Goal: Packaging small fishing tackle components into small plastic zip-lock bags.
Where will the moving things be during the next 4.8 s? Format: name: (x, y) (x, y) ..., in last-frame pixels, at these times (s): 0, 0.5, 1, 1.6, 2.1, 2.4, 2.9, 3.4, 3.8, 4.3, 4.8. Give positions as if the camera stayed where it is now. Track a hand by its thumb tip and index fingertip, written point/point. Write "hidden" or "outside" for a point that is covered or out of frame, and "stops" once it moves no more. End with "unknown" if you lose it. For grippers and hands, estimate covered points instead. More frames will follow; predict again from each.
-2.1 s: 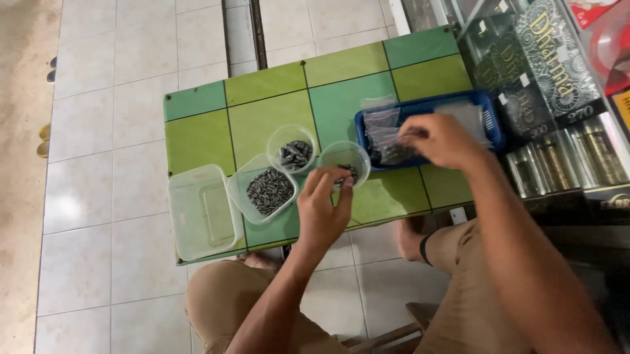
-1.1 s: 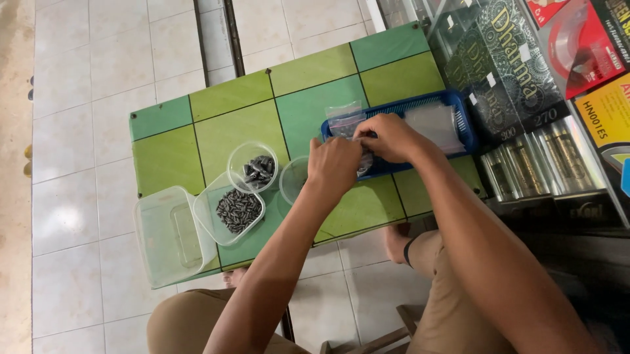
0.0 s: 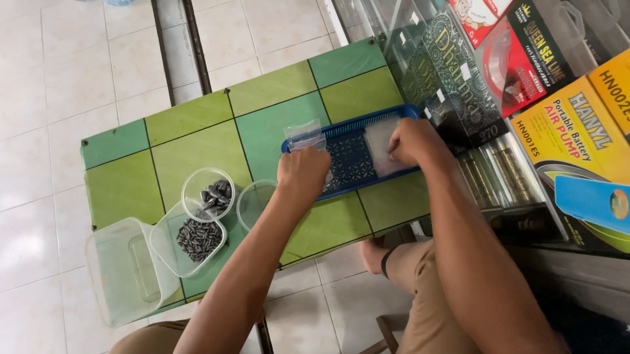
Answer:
filled zip-lock bag of sinkers: (326, 177) (319, 185) (311, 194) stops
small clear zip-lock bag: (386, 146) (312, 163) (229, 213) (218, 234) (229, 239) (234, 231) (213, 228) (214, 224) (209, 248) (234, 243) (251, 251)
clear plastic cup of round sinkers: (258, 204) (258, 204) (258, 204) (258, 204) (258, 204) (258, 204) (258, 204) (258, 204) (258, 204) (258, 204) (294, 222)
left hand: (306, 171)/(314, 173) (322, 176)/(304, 159) (236, 230)/(213, 221) (207, 243)/(195, 238) (235, 267)/(211, 214) (235, 259)/(216, 216) (189, 236)/(178, 222) (213, 257)/(190, 213) (238, 258)/(178, 214) (244, 249)/(229, 228) (259, 265)/(259, 244)
right hand: (395, 151)/(390, 153) (321, 165)/(320, 152) (229, 226)/(228, 223) (227, 231)/(234, 231) (242, 230)/(231, 234) (237, 229)/(241, 233) (238, 216)/(245, 218) (237, 211)/(241, 206) (236, 247)/(219, 231) (254, 230)/(242, 226) (286, 238)/(282, 213)

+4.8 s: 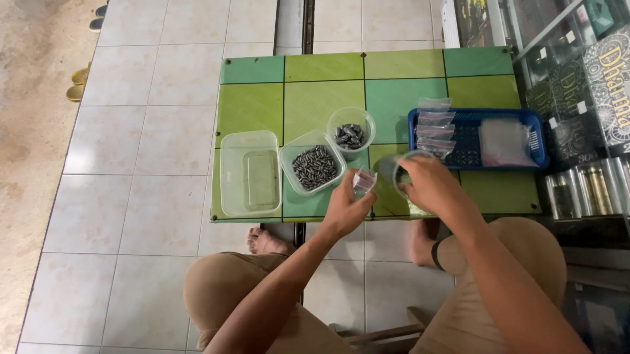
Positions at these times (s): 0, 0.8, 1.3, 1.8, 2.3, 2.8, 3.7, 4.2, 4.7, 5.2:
small clear zip-lock bag: (363, 183) (371, 173) (369, 172) (367, 172) (364, 170) (364, 171) (362, 174) (370, 166) stops
clear plastic cup of round sinkers: (406, 171) (410, 182) (406, 180) (405, 181) (402, 181) (402, 181) (403, 166) (404, 167) (400, 167) (397, 162)
left hand: (372, 196)/(370, 180) (380, 186)/(376, 175) (377, 185)/(377, 171) (375, 187)/(374, 173) (375, 188)/(376, 174) (373, 190)/(376, 177) (372, 191)/(374, 179) (387, 174)/(379, 163) (384, 166)/(380, 158) (374, 167)/(371, 157)
right hand: (398, 181)/(396, 161) (405, 191)/(389, 167) (395, 189)/(384, 168) (389, 171)/(383, 170) (400, 194)/(379, 168) (387, 193)/(380, 184) (375, 180)/(383, 179) (402, 181)/(399, 188) (383, 188)/(391, 184) (391, 163)/(386, 166)

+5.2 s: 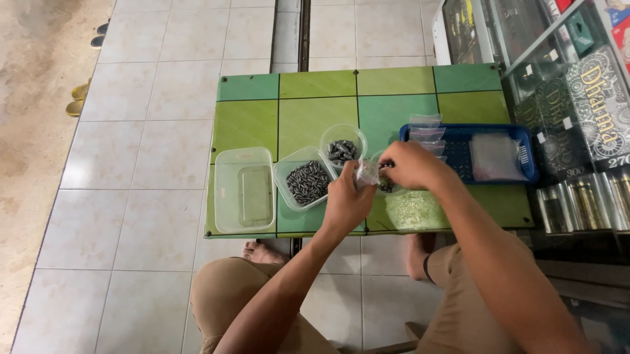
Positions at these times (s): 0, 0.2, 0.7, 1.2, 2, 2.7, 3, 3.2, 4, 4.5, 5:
handful of round metal sinkers: (387, 164) (394, 158) (397, 152) (388, 158) (384, 166) (376, 166) (381, 167) (374, 166) stops
right hand: (385, 174)/(381, 176) (385, 173)/(382, 167) (385, 165)/(385, 156) (376, 174)/(373, 161) (378, 156)/(373, 159) (381, 165)/(375, 159) (379, 160)/(374, 159) (380, 164)/(375, 158) (380, 165)/(374, 159) (377, 166)/(373, 160) (377, 161)/(372, 161)

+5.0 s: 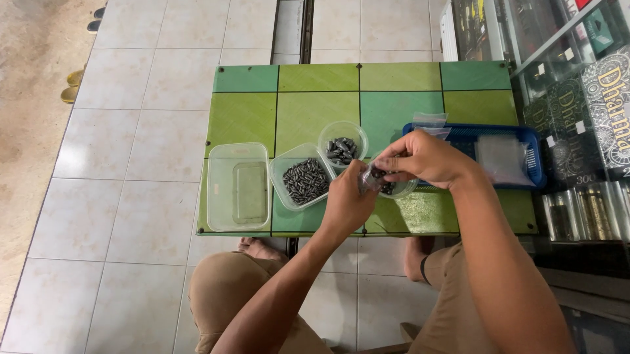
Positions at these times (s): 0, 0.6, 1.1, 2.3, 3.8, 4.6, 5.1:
small clear zip-lock bag: (370, 180) (369, 180) (370, 180) (369, 179) (355, 182) (355, 199) (366, 196)
clear plastic cup of round sinkers: (394, 180) (394, 180) (394, 180) (394, 180) (394, 180) (402, 188) (406, 207)
left hand: (376, 180)/(369, 175) (375, 181)/(370, 174) (375, 182)/(369, 176) (377, 182)/(368, 172) (371, 185)/(359, 175) (361, 210)/(358, 198) (370, 205)/(371, 196)
right hand: (381, 165)/(376, 164) (388, 170)/(379, 166) (385, 169)/(376, 163) (390, 163)/(370, 153) (361, 187)/(362, 185) (393, 199)/(391, 178) (396, 213)/(395, 199)

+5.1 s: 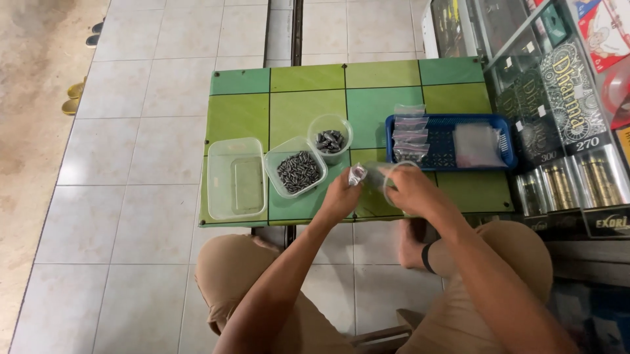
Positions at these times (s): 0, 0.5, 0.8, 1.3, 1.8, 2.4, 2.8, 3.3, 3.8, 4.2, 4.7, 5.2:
small clear zip-lock bag: (356, 175) (356, 166) (356, 166) (357, 167) (357, 164) (355, 163) (356, 172) (359, 167) (367, 163) stops
clear plastic cup of round sinkers: (391, 180) (391, 174) (393, 173) (392, 172) (391, 174) (392, 172) (387, 161) (388, 158) (386, 155) (383, 148) stops
left hand: (360, 183)/(361, 176) (356, 170)/(360, 167) (359, 174)/(362, 168) (359, 175)/(363, 168) (359, 172)/(358, 162) (360, 169)/(360, 161) (361, 175)/(364, 171) (365, 169)/(365, 166) (364, 171)/(370, 148) (365, 170)/(366, 144) (363, 162)/(368, 132) (360, 162)/(363, 135)
right hand: (383, 186)/(382, 175) (380, 180)/(370, 165) (384, 177)/(369, 164) (389, 180)/(378, 169) (385, 187)/(379, 175) (378, 182)/(372, 176) (375, 171)/(377, 175) (379, 175)/(384, 178) (373, 169)/(380, 170) (371, 170)/(378, 167) (376, 163)/(376, 162) (375, 160)/(377, 156)

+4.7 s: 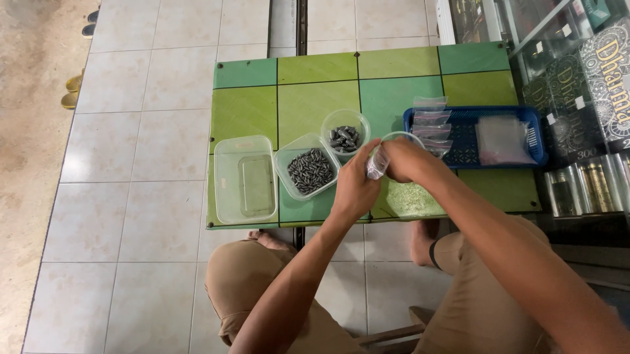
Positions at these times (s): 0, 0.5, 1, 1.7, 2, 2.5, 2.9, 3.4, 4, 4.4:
small clear zip-lock bag: (377, 163) (376, 168) (371, 167) (354, 170) stops
clear plastic cup of round sinkers: (401, 155) (399, 157) (383, 155) stops
handful of round metal sinkers: hidden hidden (387, 150) (363, 159) (368, 160) (374, 161) (374, 163) (360, 163) stops
left hand: (375, 170)/(380, 138) (372, 170)/(374, 140) (373, 168)/(367, 138) (365, 169)/(353, 162) (365, 168)/(356, 165) (366, 168)/(358, 165) (364, 168)/(358, 164) (365, 169)/(359, 166) (364, 168)/(358, 165) (359, 168)/(356, 165)
right hand: (387, 167)/(387, 165) (386, 163)/(388, 158) (390, 153)/(385, 159) (364, 159)/(359, 154) (365, 154)/(360, 153) (367, 153)/(363, 155) (369, 157)/(364, 155) (364, 160)/(363, 158) (371, 162)/(363, 156) (372, 162)/(360, 158)

